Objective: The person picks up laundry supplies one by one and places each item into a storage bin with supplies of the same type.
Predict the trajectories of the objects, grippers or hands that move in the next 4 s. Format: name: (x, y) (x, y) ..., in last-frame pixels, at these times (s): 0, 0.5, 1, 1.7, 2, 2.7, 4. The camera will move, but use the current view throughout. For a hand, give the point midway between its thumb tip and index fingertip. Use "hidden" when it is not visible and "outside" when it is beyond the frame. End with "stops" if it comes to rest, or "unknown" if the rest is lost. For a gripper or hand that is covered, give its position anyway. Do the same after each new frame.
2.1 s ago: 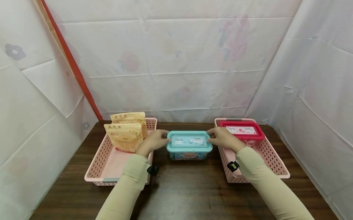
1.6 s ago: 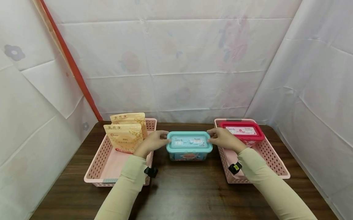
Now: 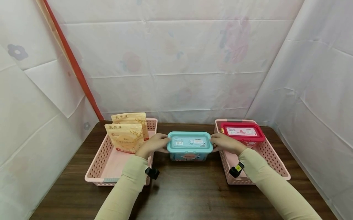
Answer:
turquoise laundry pod box: (190, 146) (190, 146) (189, 145) (190, 141) (191, 139) (192, 134) (204, 136)
left hand: (166, 139) (165, 139) (165, 137) (164, 132) (164, 130) (163, 124) (175, 126)
right hand: (204, 139) (205, 138) (204, 138) (205, 135) (208, 133) (211, 128) (222, 132)

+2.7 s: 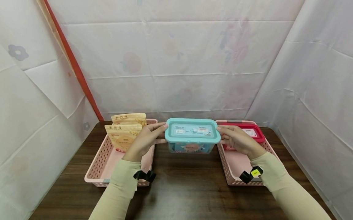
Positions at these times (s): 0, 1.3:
turquoise laundry pod box: (192, 135) (204, 137)
left hand: (163, 125) (175, 127)
right hand: (211, 129) (221, 132)

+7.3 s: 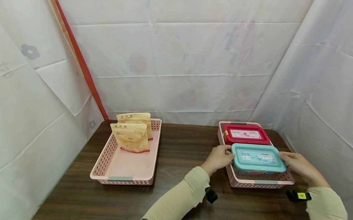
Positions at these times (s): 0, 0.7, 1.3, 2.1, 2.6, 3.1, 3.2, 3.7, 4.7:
left hand: (230, 152) (229, 151) (229, 150) (231, 150) (230, 148) (226, 145) (225, 145) (219, 142) unknown
right hand: (276, 153) (276, 154) (278, 154) (279, 152) (280, 150) (281, 147) (280, 146) (275, 144) unknown

